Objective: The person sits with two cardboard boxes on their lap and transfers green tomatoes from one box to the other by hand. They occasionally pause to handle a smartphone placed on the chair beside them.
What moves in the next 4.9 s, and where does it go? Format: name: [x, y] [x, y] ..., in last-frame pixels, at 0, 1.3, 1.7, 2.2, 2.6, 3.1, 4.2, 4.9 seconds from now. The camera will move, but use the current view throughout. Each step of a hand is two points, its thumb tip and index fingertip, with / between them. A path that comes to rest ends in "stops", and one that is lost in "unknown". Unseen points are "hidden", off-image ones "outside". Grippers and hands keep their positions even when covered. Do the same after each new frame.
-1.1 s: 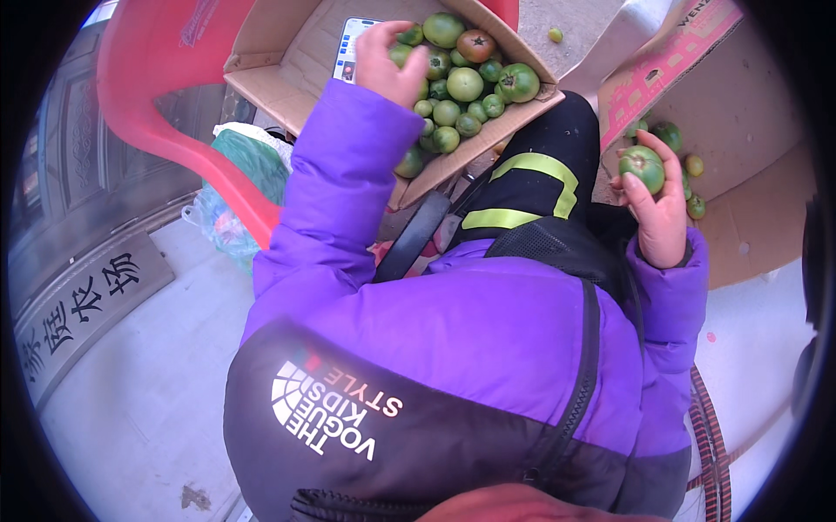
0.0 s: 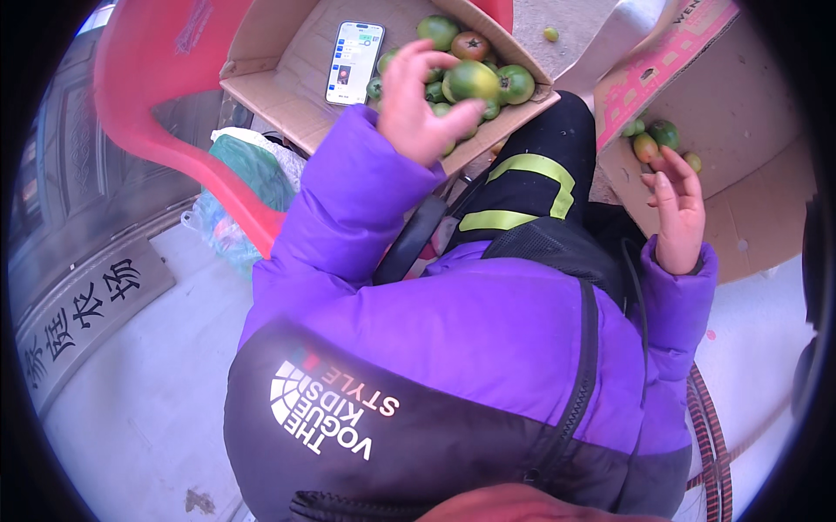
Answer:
smartphone: [354, 63] [362, 46] [363, 45] [364, 44] [360, 42] [358, 45] [369, 65] [369, 65]
green tomato with yellow patch: [473, 82] [665, 188] [666, 188] [664, 188] [669, 193] [672, 194] hidden hidden
olive-green tomato: [391, 63] [391, 63] [391, 63] [391, 63] [391, 63] [391, 63] [587, 217] hidden
left hand: [478, 111]/[450, 66] [372, 57]/[341, 24] unknown
right hand: [659, 177]/[664, 149] [658, 188]/[663, 158] [658, 189]/[663, 160] [657, 188]/[663, 160] [661, 193]/[667, 165] [666, 191]/[672, 165] [583, 234]/[584, 168] [677, 201]/[696, 181]

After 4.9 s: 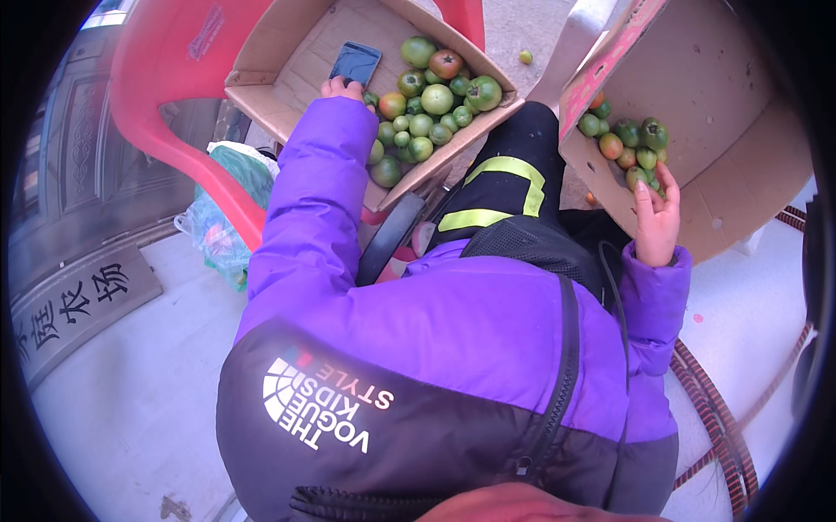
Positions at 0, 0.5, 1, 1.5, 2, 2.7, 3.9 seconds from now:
small green tomato: [368, 100] [541, 181] hidden hidden hidden hidden hidden
large green tomato: [418, 51] [418, 51] [418, 51] [432, 71] [573, 170] [613, 164] [613, 164]
left hand: [367, 107]/[357, 89] [522, 199]/[526, 159] [418, 67]/[401, 43] [445, 94]/[410, 62] [429, 95]/[414, 62] [376, 78]/[362, 70] [228, 121]/[212, 112]
right hand: [641, 184]/[659, 165] [552, 200]/[544, 159] [657, 185]/[679, 169] [627, 179]/[638, 152] [578, 182]/[582, 136] [665, 172]/[686, 162] [663, 166]/[672, 156]

